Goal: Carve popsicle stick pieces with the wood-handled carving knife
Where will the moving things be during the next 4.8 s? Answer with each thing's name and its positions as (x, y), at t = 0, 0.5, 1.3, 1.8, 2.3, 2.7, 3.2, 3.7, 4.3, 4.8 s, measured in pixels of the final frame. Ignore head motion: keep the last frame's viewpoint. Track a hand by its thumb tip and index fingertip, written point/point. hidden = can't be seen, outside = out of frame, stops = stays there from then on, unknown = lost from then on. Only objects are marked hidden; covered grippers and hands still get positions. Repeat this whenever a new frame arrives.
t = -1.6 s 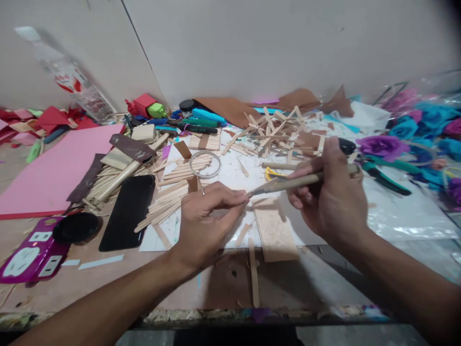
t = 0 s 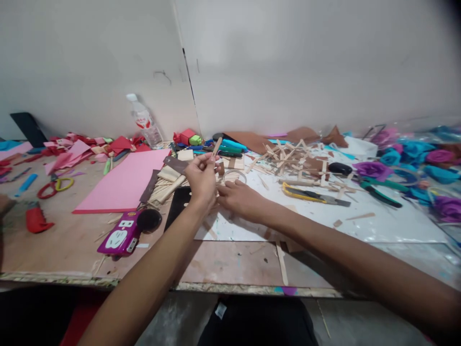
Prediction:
wooden popsicle stick: (216, 149) (239, 158) (243, 163) (242, 163) (247, 166) (259, 176) hidden hidden (261, 199) (260, 201)
wooden popsicle stick: hidden (254, 172) (256, 177) (255, 177) (262, 175) (266, 177) (260, 185) (270, 182) (286, 171) (279, 187)
left hand: (217, 153)/(214, 155) (242, 164)/(241, 162) (247, 175)/(248, 166) (250, 175)/(247, 166) (253, 179)/(251, 170) (270, 187)/(268, 176) (274, 191)/(265, 188) (276, 186)/(265, 189) (276, 192)/(271, 194) (276, 190)/(267, 201)
right hand: (224, 201)/(224, 204) (266, 179)/(265, 184) (269, 178)/(270, 189) (269, 176)/(269, 187) (271, 174)/(274, 186) (269, 176)/(266, 185) (270, 184)/(273, 193) (281, 176)/(289, 183) (307, 167)/(308, 173) (297, 181)/(297, 186)

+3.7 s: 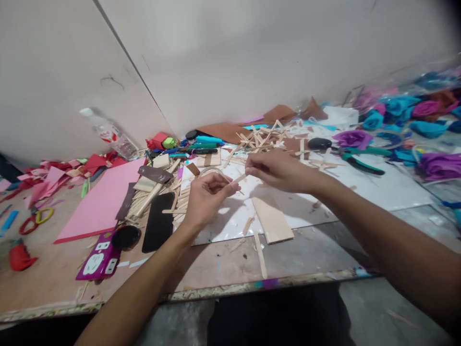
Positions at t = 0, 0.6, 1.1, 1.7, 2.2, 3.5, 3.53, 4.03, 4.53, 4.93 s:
wooden popsicle stick: (241, 178) (259, 161) (255, 179) (274, 213) hidden hidden hidden (267, 203) stops
left hand: (240, 185)/(233, 188) (244, 190)/(242, 191) (244, 187)/(240, 199) (248, 203)/(245, 205) (269, 250)/(280, 221) (255, 244)/(246, 221) (254, 245)/(246, 221) (243, 216)/(242, 220) (233, 198)/(233, 205) (258, 215)/(269, 208)
right hand: (246, 171)/(257, 177) (276, 155)/(278, 161) (267, 172)/(269, 177) (269, 197)/(266, 199) (271, 181)/(266, 175) (254, 200)/(255, 202) (254, 200)/(255, 203) (281, 147)/(277, 154) (279, 163)/(278, 168) (282, 163)/(283, 169)

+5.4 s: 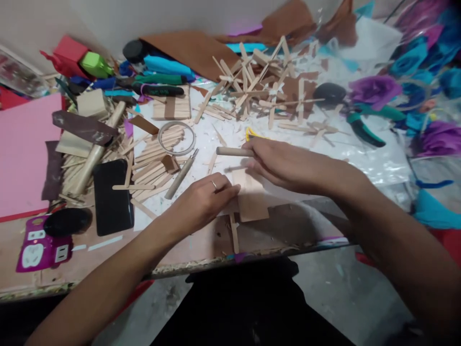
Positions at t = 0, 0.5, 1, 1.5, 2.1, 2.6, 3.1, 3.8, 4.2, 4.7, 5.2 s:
wood-handled carving knife: (181, 175) (181, 175) (181, 175) (181, 175) (181, 175) (181, 175) (181, 175) (173, 186) (205, 156) (287, 131) (260, 153)
wood-handled carving knife: (246, 153) (252, 168) (252, 169) (301, 100) (299, 148) (288, 160) (272, 133) (268, 132) stops
wooden popsicle stick: (245, 183) (249, 191) (247, 191) (248, 187) (247, 189) (247, 191) (247, 189) (248, 196) (249, 200) (249, 190) (246, 193)
left hand: (235, 196)/(237, 197) (237, 192)/(234, 194) (237, 191)/(235, 193) (242, 190)/(231, 198) (243, 192)/(233, 203) (242, 191)/(230, 204) (236, 198)/(240, 198) (234, 200)/(239, 197) (237, 204)/(244, 198) (237, 195)/(233, 201) (239, 193)/(230, 206)
right hand: (248, 168)/(246, 163) (249, 182)/(249, 177) (246, 185)/(246, 178) (270, 118)/(258, 118) (379, 76)/(302, 166) (348, 102)/(291, 176) (250, 137)/(259, 147) (187, 181)/(178, 183) (189, 156)/(201, 147) (348, 53)/(295, 147) (282, 134)/(276, 171)

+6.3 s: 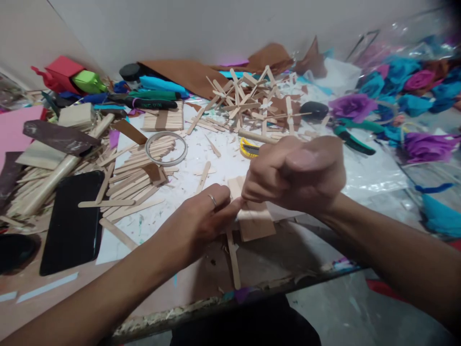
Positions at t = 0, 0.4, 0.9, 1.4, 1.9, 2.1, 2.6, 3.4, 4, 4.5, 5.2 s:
wood-handled carving knife: (277, 173) (274, 176) (270, 182) (262, 190) (269, 178) (263, 166) (274, 153) (261, 169) (261, 169) (294, 125) (292, 163)
left hand: (240, 208)/(227, 219) (241, 204)/(229, 218) (239, 205)/(228, 221) (240, 206)/(240, 215) (232, 217)/(238, 218) (230, 214)/(240, 215) (240, 202)/(225, 216) (230, 212)/(240, 207) (232, 210)/(241, 207) (231, 213)/(244, 205) (240, 203)/(227, 216)
right hand: (277, 154)/(304, 185) (269, 159)/(302, 186) (259, 174)/(309, 192) (257, 167)/(289, 191) (261, 149)/(291, 187) (248, 149)/(273, 184) (304, 85)/(279, 169) (240, 179)/(258, 178) (240, 181)/(258, 180) (295, 68)/(287, 155) (364, 58)/(304, 181)

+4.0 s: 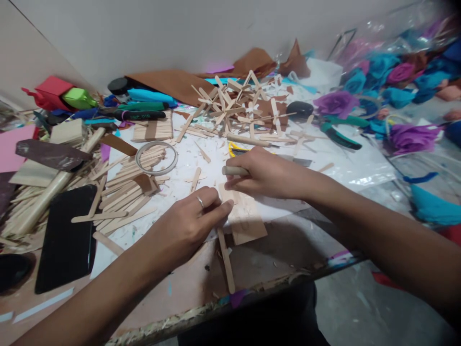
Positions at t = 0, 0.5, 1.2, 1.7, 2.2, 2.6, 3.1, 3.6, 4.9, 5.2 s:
wood-handled carving knife: (249, 173) (267, 132) (267, 169) (263, 177) (256, 189) (260, 179) (269, 182) (270, 177) (294, 170) (265, 179)
left hand: (222, 215)/(233, 211) (223, 218)/(236, 209) (231, 208)/(219, 221) (230, 209)/(221, 220) (224, 214)/(225, 219) (221, 217)/(226, 213) (237, 242)/(246, 221) (239, 250)/(248, 220) (241, 244)/(247, 218) (239, 243)/(246, 219)
right hand: (230, 185)/(247, 183) (256, 82)/(266, 159) (310, 73)/(282, 184) (270, 117)/(283, 194) (245, 156)/(276, 209) (292, 121)/(281, 194) (302, 120)/(293, 198) (262, 143)/(288, 197) (306, 134)/(309, 185) (252, 147)/(280, 197)

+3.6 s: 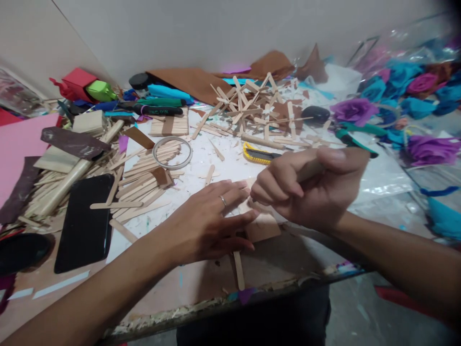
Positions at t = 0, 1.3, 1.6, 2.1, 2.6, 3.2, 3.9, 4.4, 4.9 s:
wood-handled carving knife: (299, 175) (323, 169) (293, 177) (290, 179) (289, 180) (283, 181) (323, 163) (311, 169) (310, 179)
wooden popsicle stick: (252, 204) (251, 202) (251, 201) (250, 201) (251, 201) (251, 200) (249, 201) (230, 200) (235, 198)
left hand: (250, 247)/(261, 218) (253, 241)/(259, 217) (251, 240)/(258, 217) (249, 241)/(257, 221) (250, 243)/(257, 219) (252, 243)/(255, 223) (249, 243)/(258, 217) (250, 247)/(247, 240) (234, 230)/(241, 229)
right hand: (301, 140)/(313, 196) (350, 133)/(334, 186) (290, 143)/(303, 196) (281, 142)/(304, 197) (287, 147)/(307, 201) (302, 143)/(298, 197) unknown

